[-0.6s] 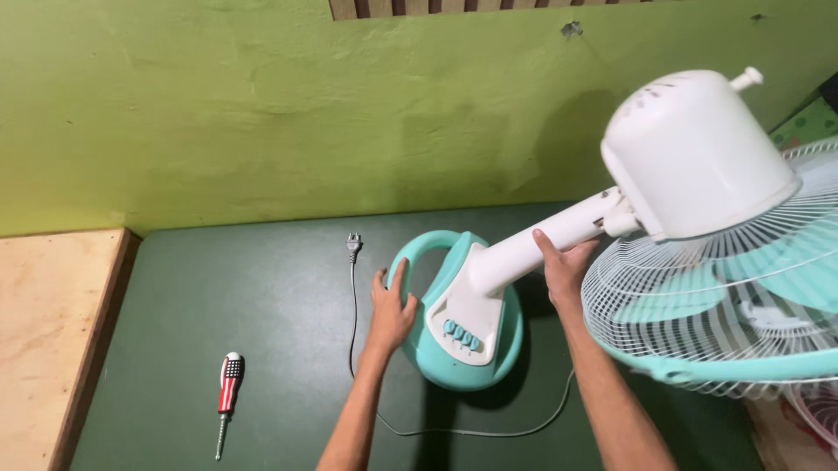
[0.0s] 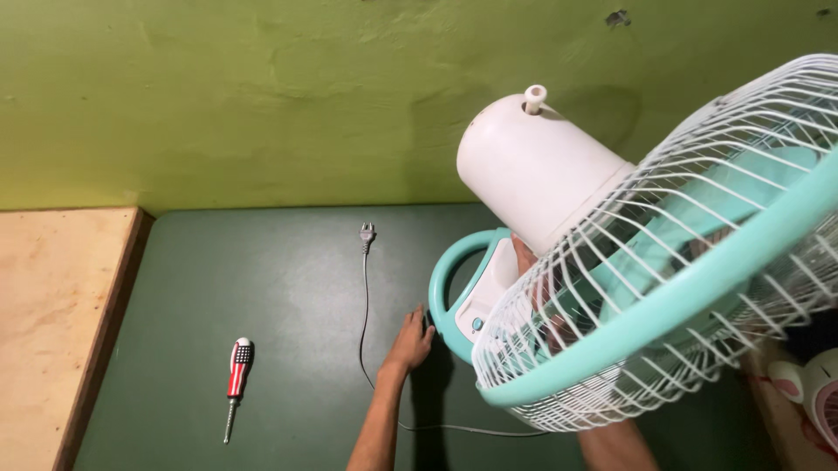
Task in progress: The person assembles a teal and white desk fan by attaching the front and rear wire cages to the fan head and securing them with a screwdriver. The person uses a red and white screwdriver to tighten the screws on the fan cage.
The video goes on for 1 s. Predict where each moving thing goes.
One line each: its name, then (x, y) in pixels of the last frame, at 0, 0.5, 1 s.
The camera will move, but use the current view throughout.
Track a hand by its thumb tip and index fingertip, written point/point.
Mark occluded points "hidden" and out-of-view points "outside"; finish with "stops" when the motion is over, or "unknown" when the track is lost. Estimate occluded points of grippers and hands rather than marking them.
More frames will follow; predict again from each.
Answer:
teal and white desk fan: (615, 262) (608, 245) (572, 233)
left hand: (434, 327)/(420, 302) (487, 399)/(466, 281) (392, 287)/(386, 245)
right hand: (529, 250)/(561, 236) (536, 260)/(559, 247) (593, 315)/(605, 295)

